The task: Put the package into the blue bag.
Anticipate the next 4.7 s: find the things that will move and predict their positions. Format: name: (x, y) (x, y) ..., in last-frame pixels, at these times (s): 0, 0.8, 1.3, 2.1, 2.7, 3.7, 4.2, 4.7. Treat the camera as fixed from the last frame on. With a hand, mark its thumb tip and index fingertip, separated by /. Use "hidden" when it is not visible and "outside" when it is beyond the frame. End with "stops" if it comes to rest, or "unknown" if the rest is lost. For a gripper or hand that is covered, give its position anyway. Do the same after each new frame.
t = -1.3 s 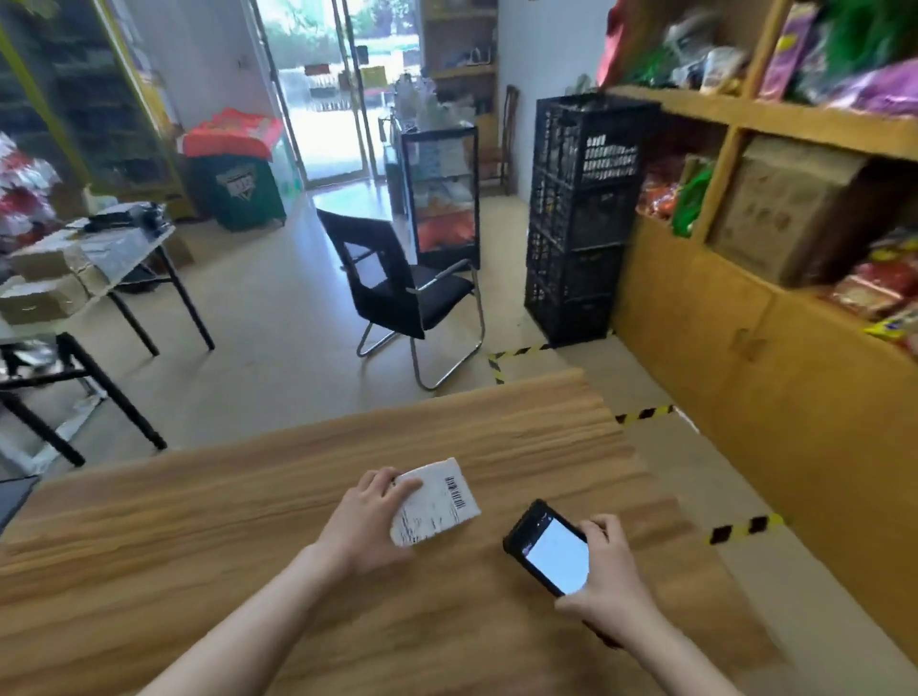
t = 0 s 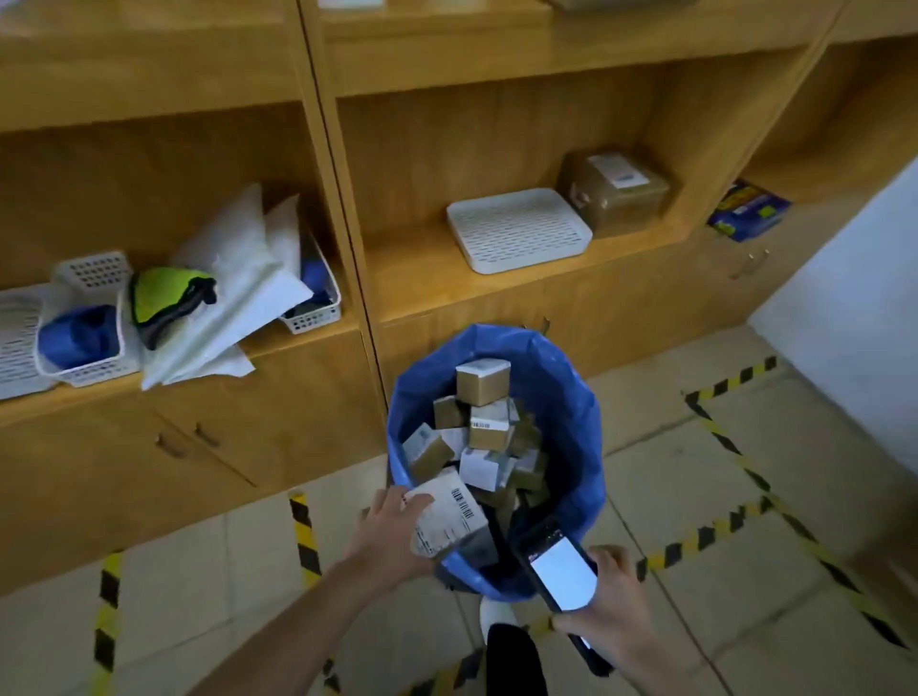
small box with white barcode label: (446, 514) (491, 511) (474, 495) hidden hidden hidden hidden hidden
black handheld scanner phone: (561, 574) (538, 482) (518, 475) outside outside hidden hidden hidden
left hand: (447, 558)/(429, 492) (469, 534)/(481, 496) (450, 503)/(450, 483) outside unknown
right hand: (546, 612)/(561, 568) (551, 500)/(539, 462) (527, 502)/(522, 460) outside outside unknown

